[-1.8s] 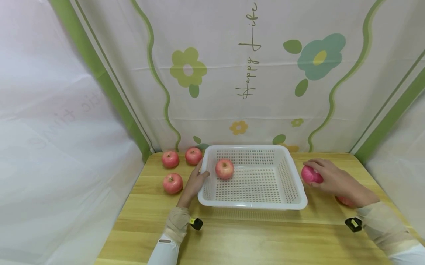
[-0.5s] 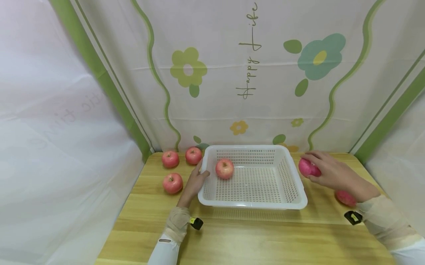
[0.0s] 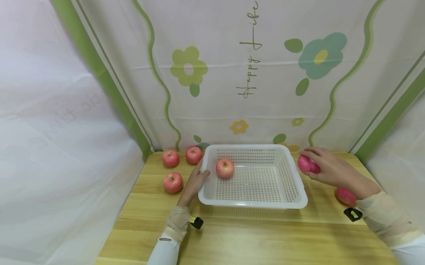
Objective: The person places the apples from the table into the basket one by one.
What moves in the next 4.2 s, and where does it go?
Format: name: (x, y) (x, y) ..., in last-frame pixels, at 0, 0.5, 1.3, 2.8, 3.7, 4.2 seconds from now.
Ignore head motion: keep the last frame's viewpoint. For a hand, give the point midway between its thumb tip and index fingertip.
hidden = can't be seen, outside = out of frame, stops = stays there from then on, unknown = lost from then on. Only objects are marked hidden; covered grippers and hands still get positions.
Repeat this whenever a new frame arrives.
pink dragon fruit: (309, 164) (304, 161) (295, 159) (277, 161) (266, 163) (262, 166)
right hand: (306, 165) (301, 163) (291, 160) (273, 163) (263, 165) (258, 168)

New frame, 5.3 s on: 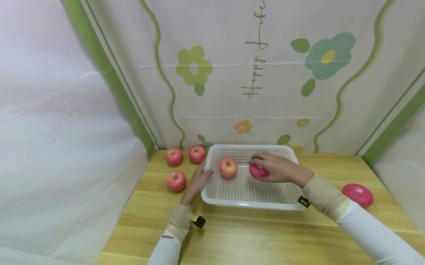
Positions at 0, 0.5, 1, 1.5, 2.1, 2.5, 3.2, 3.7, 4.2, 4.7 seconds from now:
pink dragon fruit: (260, 170) (256, 170) (251, 171) (247, 174) (242, 175) (238, 178) (235, 179) (231, 181) (229, 185) (229, 187)
right hand: (256, 173) (252, 173) (247, 175) (243, 178) (237, 180) (234, 182) (231, 183) (227, 187) (226, 190) (226, 192)

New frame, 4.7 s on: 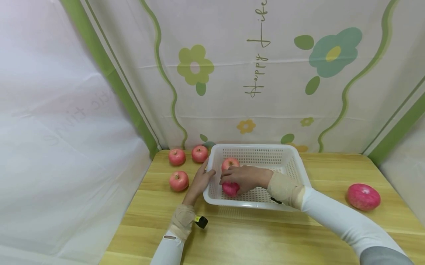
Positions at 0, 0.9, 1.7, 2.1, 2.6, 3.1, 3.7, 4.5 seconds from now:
right hand: (228, 192) (229, 194) (231, 190) (238, 183) (250, 175) (263, 171) (280, 168) (302, 167)

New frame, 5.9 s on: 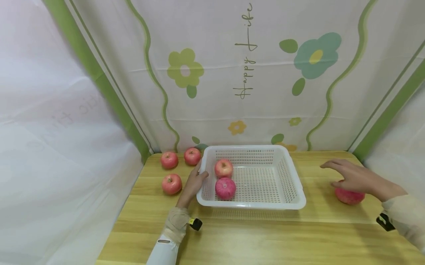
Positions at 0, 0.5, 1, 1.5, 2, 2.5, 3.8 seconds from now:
pink dragon fruit: (350, 192) (350, 192) (350, 192) (348, 192) (348, 191) (348, 191) (343, 183)
right hand: (327, 178) (336, 183) (342, 190) (344, 192) (344, 192) (344, 192) (337, 185)

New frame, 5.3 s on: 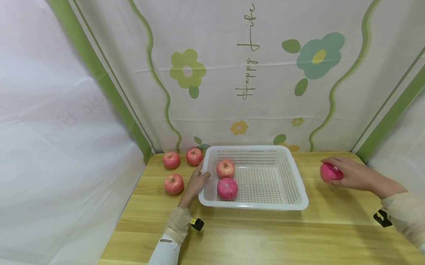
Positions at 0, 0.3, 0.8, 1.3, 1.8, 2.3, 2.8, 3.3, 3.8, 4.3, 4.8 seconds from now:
pink dragon fruit: (333, 173) (330, 172) (325, 169) (319, 166) (313, 164) (310, 162) (305, 159) (301, 157) (294, 157) (290, 155) (285, 155)
right hand: (328, 175) (325, 174) (321, 171) (313, 168) (308, 165) (305, 163) (301, 161) (296, 159) (290, 158) (285, 157) (282, 157)

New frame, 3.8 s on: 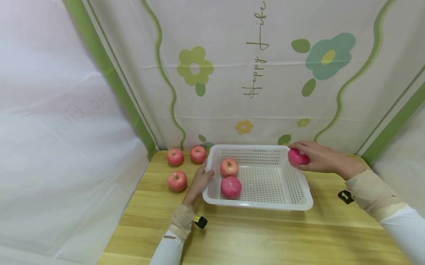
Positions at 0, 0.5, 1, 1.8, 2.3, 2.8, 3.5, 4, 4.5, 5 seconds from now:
pink dragon fruit: (299, 158) (295, 156) (290, 156) (283, 157) (279, 157) (275, 157) (271, 157) (267, 158) (264, 158) (261, 159)
right hand: (296, 158) (291, 157) (287, 157) (278, 158) (275, 158) (271, 158) (266, 159) (264, 159) (260, 160) (257, 161)

